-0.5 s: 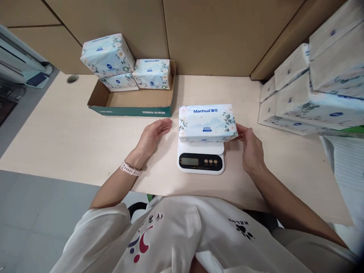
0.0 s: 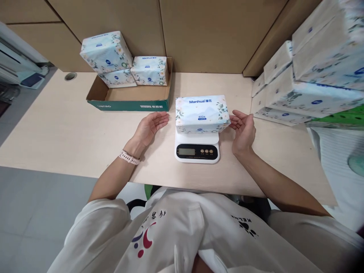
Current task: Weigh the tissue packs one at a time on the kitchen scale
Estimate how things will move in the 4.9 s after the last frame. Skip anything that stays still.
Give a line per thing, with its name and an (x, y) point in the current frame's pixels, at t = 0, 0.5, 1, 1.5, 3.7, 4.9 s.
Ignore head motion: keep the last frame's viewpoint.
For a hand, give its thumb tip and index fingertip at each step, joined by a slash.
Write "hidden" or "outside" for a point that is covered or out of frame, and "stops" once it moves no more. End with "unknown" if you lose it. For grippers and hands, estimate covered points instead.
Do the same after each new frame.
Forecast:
floral Manhua tissue pack: (150, 71) (150, 71) (150, 71) (150, 71) (148, 71) (140, 44)
left hand: (159, 112)/(166, 114) (158, 113)/(166, 114) (157, 112)/(165, 113) (160, 113)/(171, 112) (136, 74)/(134, 73) (106, 36)/(127, 45)
right hand: (253, 112)/(232, 112) (252, 110)/(231, 110) (255, 111)/(233, 112) (243, 123)/(233, 111) (151, 59)/(154, 64) (167, 47)/(163, 38)

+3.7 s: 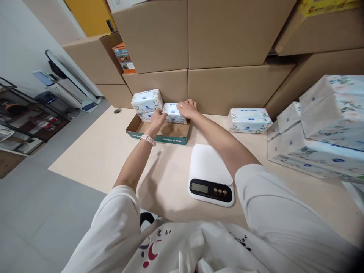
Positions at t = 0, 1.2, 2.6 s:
floral Manhua tissue pack: (175, 113) (175, 108) (251, 134)
left hand: (165, 115)/(164, 113) (156, 105)/(166, 105) (178, 148)/(185, 150)
right hand: (178, 105)/(180, 107) (192, 111)/(190, 101) (261, 154)/(246, 156)

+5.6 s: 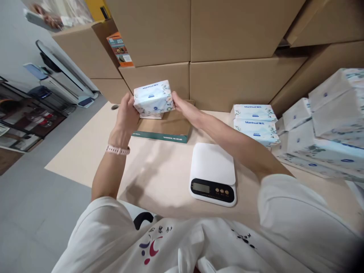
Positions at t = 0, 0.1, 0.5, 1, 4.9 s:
floral Manhua tissue pack: (154, 99) (168, 106) (216, 152) (263, 100) (263, 100)
floral Manhua tissue pack: (152, 115) (152, 115) (152, 115) (152, 115) (197, 97)
left hand: (132, 90)/(149, 94) (145, 106)/(161, 103) (194, 157)/(201, 140) (179, 147)/(182, 135) (173, 91)/(190, 94)
right hand: (179, 93)/(171, 92) (193, 109)/(184, 101) (265, 183)/(240, 156) (285, 176)/(261, 162) (213, 106)/(216, 87)

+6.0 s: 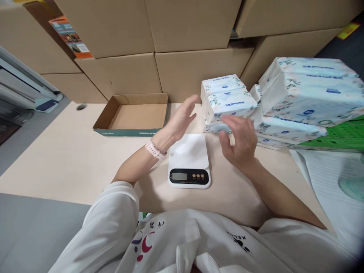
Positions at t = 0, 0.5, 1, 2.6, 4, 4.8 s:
floral Manhua tissue pack: (230, 105) (230, 105) (215, 110) (189, 144) (220, 105) (223, 105)
floral Manhua tissue pack: (316, 97) (316, 97) (316, 97) (316, 97) (316, 97) (334, 94)
left hand: (195, 94)/(204, 91) (179, 112)/(188, 106) unknown
right hand: (220, 134)/(216, 119) (232, 124)/(231, 111) (223, 108)/(227, 96) (226, 156)/(218, 142) (234, 104)/(236, 94) outside

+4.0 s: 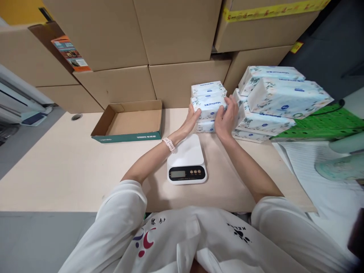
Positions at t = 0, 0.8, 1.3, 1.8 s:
floral Manhua tissue pack: (289, 98) (290, 93) (186, 141) (185, 141)
right hand: (220, 105)/(221, 97) (332, 108)/(322, 85) (208, 156)/(208, 136) (226, 144)/(218, 136)

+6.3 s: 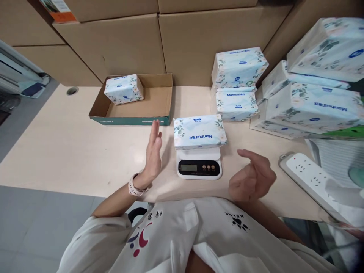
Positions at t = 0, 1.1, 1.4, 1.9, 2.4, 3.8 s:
floral Manhua tissue pack: (200, 131) (199, 132) (199, 133) (151, 68) (145, 87) (154, 88)
right hand: (244, 179)/(247, 151) (232, 146)/(232, 129) (229, 145)/(226, 129) (165, 82)/(174, 61) (160, 90)/(162, 81) (242, 111)/(245, 93)

